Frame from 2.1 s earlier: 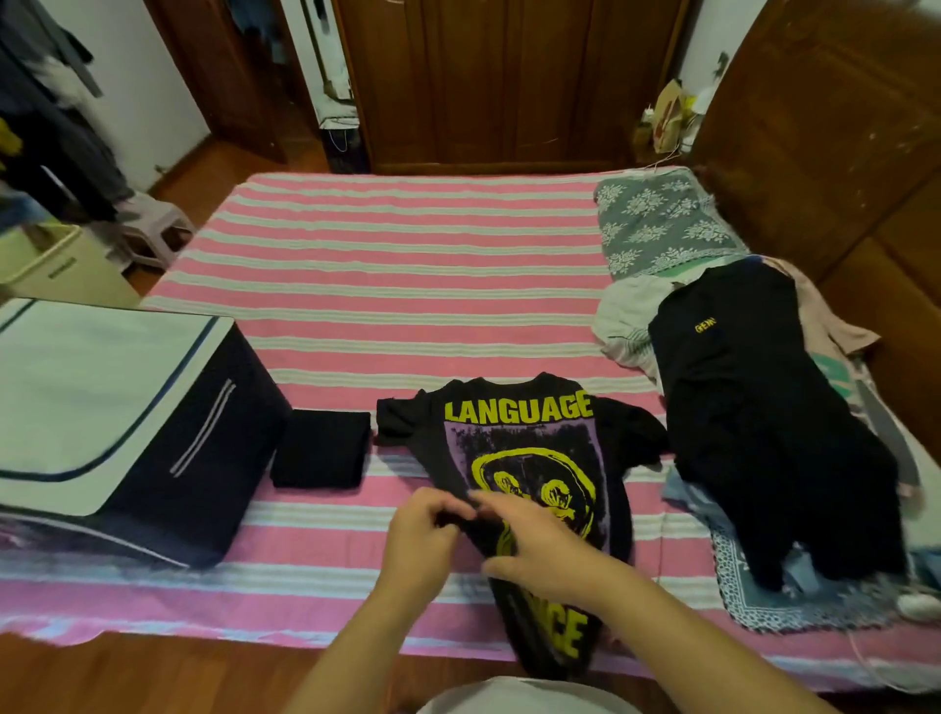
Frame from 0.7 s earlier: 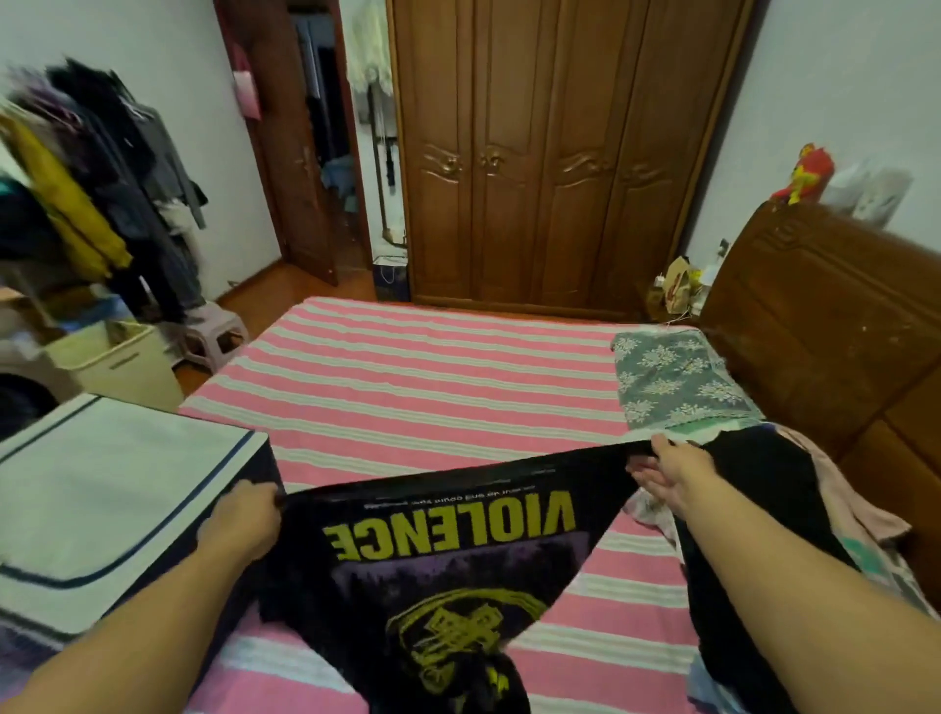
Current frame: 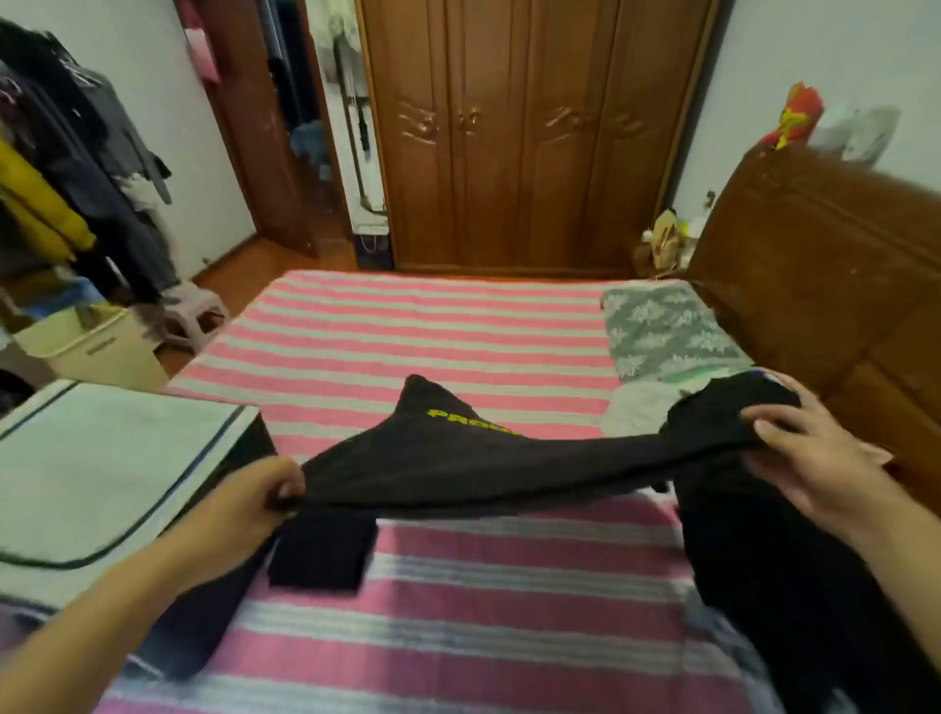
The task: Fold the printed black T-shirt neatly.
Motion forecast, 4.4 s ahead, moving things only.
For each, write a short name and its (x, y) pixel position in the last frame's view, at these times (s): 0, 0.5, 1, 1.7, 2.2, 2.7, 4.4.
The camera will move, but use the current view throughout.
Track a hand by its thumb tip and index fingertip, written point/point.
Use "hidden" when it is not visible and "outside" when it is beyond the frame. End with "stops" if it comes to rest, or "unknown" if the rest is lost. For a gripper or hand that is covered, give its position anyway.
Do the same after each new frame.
printed black T-shirt: (470, 459) (491, 579) (488, 579) (487, 582) (486, 584) (490, 590) (499, 323)
left hand: (276, 518)/(298, 498) outside outside outside outside outside (238, 293)/(241, 267)
right hand: (751, 428)/(749, 414) outside outside outside outside outside (776, 311)/(785, 316)

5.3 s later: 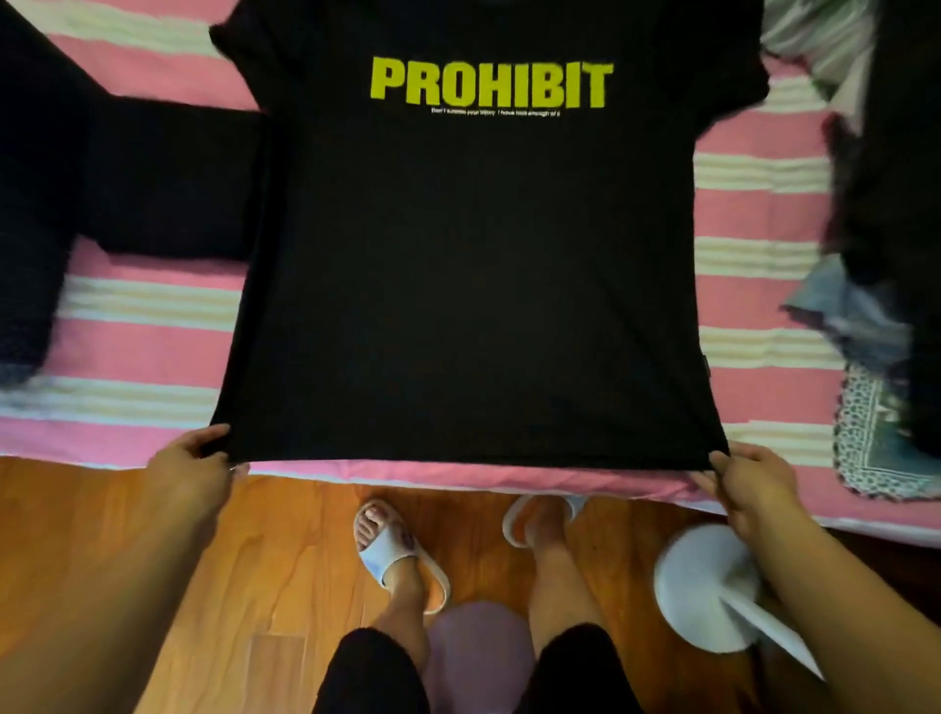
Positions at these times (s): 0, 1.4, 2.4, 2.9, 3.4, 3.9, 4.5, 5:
printed black T-shirt: (482, 221) (491, 185) (521, 218) (427, 221) (417, 225) (410, 225) (424, 232) (434, 166)
left hand: (236, 468)/(228, 430) (593, 132)/(620, 63) (557, 46)/(552, 37) unknown
right hand: (715, 470)/(715, 451) (709, 63)/(740, 68) (669, 376)/(688, 367) (479, 450)/(486, 431) (386, 444)/(400, 409) (528, 423)/(530, 429) (575, 117)/(563, 119) outside

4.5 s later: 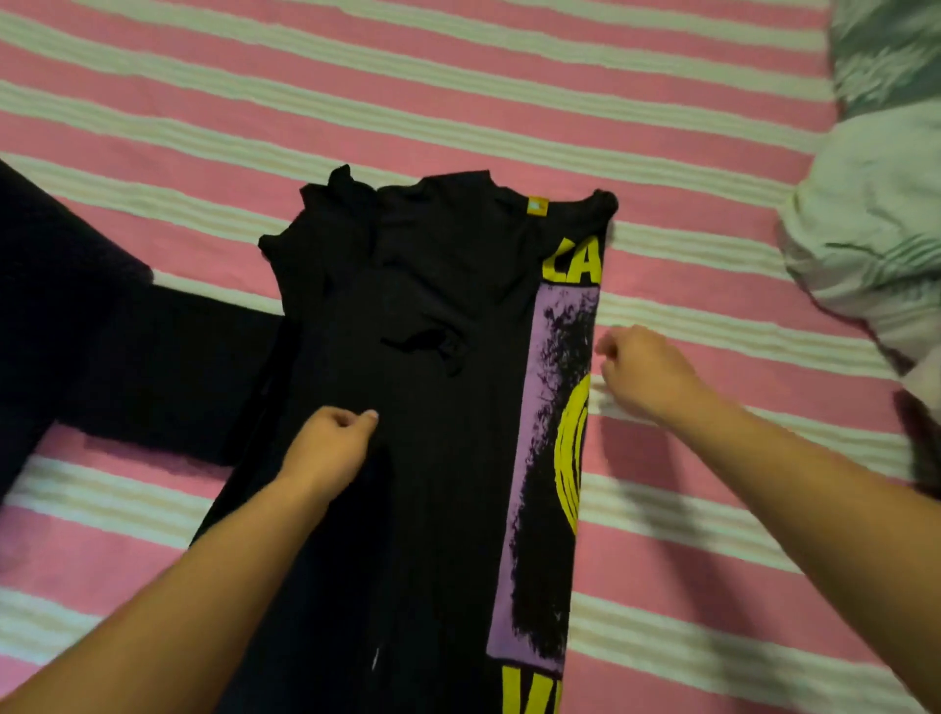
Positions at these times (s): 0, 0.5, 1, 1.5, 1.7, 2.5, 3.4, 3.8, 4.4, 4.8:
printed black T-shirt: (426, 464) (455, 367) (458, 353) (445, 368) (447, 374) (462, 368) (459, 357) (458, 357) (450, 358) (458, 358)
left hand: (376, 406)/(368, 427) (400, 242)/(385, 260) (386, 239)/(392, 239) (382, 241)/(379, 245) (383, 251)/(377, 255) (478, 235)/(477, 207) (481, 210)/(477, 217) (479, 234)/(499, 212) (499, 219)/(496, 225) (512, 230)/(500, 203)
right hand: (610, 362)/(596, 357) (590, 215)/(595, 219) (541, 248)/(543, 214) (484, 259)/(503, 219) (470, 293)/(491, 253) (568, 269)/(571, 285) (594, 210)/(605, 189) (550, 246)/(572, 231) (580, 252)/(587, 268) (578, 299)/(596, 298)

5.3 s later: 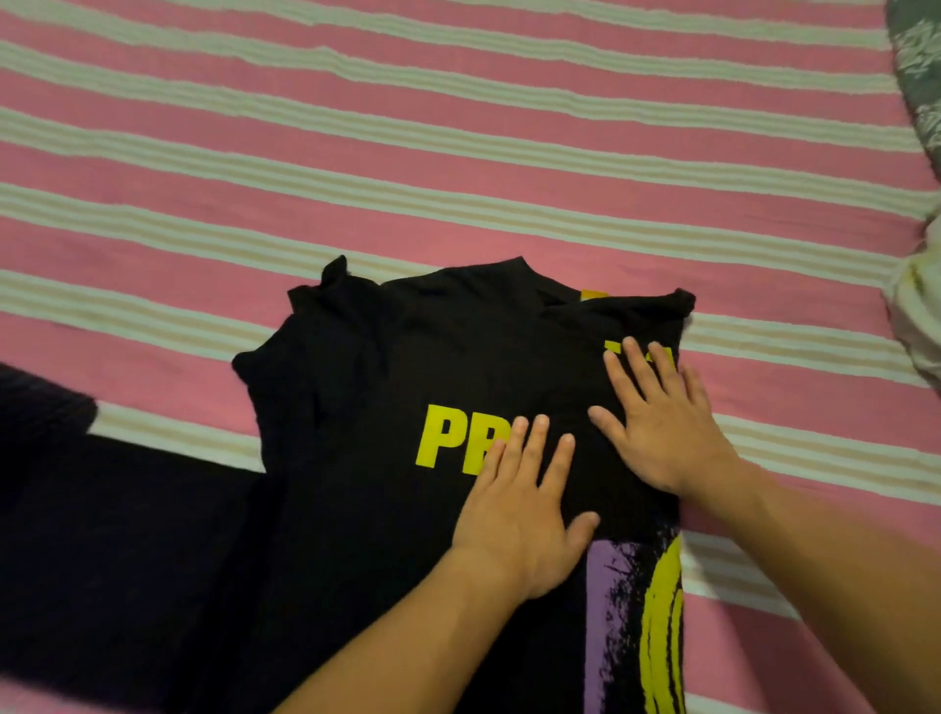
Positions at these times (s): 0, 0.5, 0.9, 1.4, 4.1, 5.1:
printed black T-shirt: (441, 537) (450, 532) (394, 513) (349, 504) (549, 649) outside
left hand: (594, 505)/(570, 432) (269, 361)/(245, 369) (190, 394)/(182, 400) (171, 397)/(148, 428) outside outside
right hand: (596, 404)/(614, 352) (456, 426)/(477, 365) (348, 313)/(364, 292) (266, 289)/(260, 261) (765, 451)/(790, 428) outside

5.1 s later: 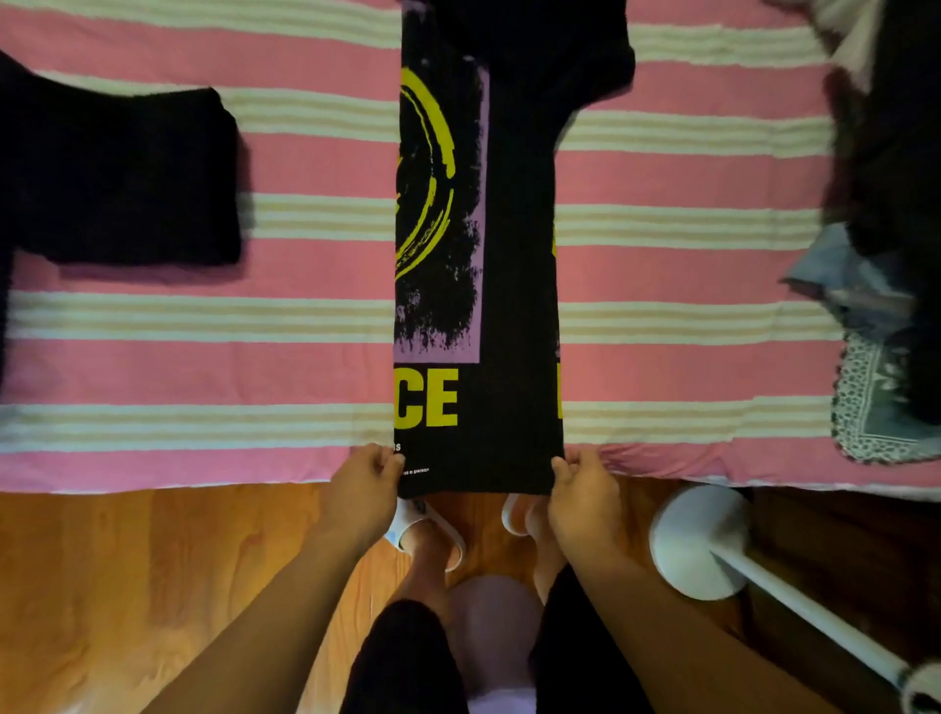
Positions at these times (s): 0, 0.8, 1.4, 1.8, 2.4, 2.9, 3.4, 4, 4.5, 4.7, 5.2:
printed black T-shirt: (481, 228) (489, 155) (499, 104) (499, 103) (496, 97) (491, 110) (495, 84) (478, 123) (478, 121) (479, 109) (479, 104)
left hand: (397, 450)/(400, 473) (436, 14)/outside outside outside outside outside outside outside outside outside outside
right hand: (560, 458)/(562, 461) outside/(617, 33) (642, 17)/(645, 11) (642, 28)/(631, 32) (648, 41)/(641, 47) (635, 33)/(630, 31) outside outside outside outside outside

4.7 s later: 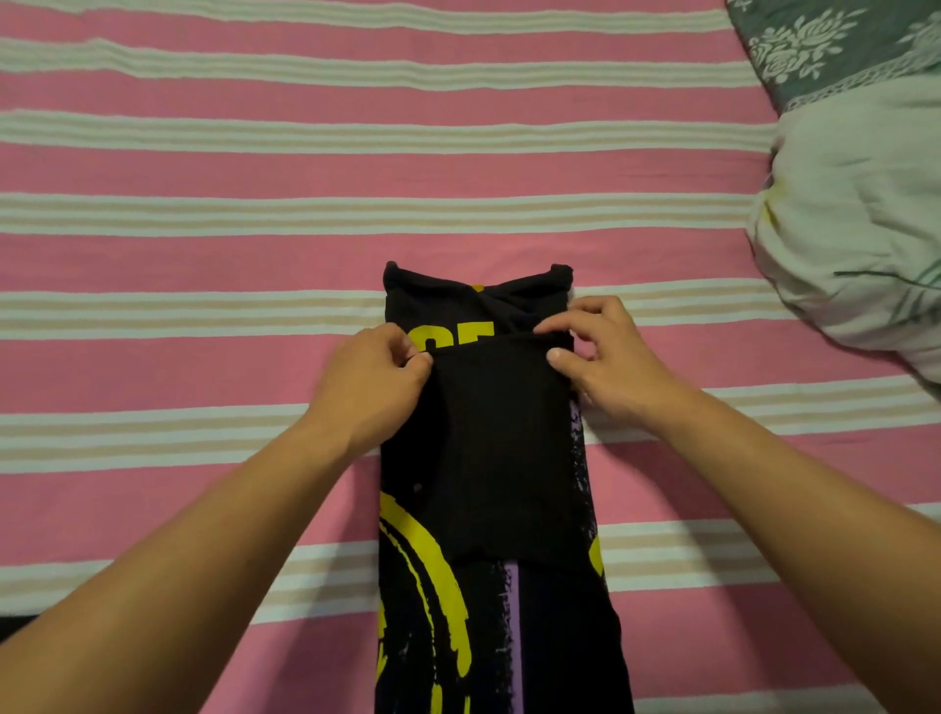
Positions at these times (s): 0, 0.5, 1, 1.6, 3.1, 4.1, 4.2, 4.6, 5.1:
printed black T-shirt: (493, 545) (492, 543) (491, 548) (495, 554) outside outside outside outside outside
left hand: (424, 346)/(416, 364) (436, 349)/(420, 329) (427, 396)/(386, 372) (432, 462)/(432, 406) (388, 661)/(387, 644) (492, 550)/(469, 465) (505, 665)/(492, 566) outside outside
right hand: (549, 350)/(534, 332) (543, 335)/(535, 318) (565, 335)/(531, 317) (542, 352)/(552, 351) (609, 624)/(621, 602) (508, 566)/(515, 476) (509, 674)/(520, 566) outside outside

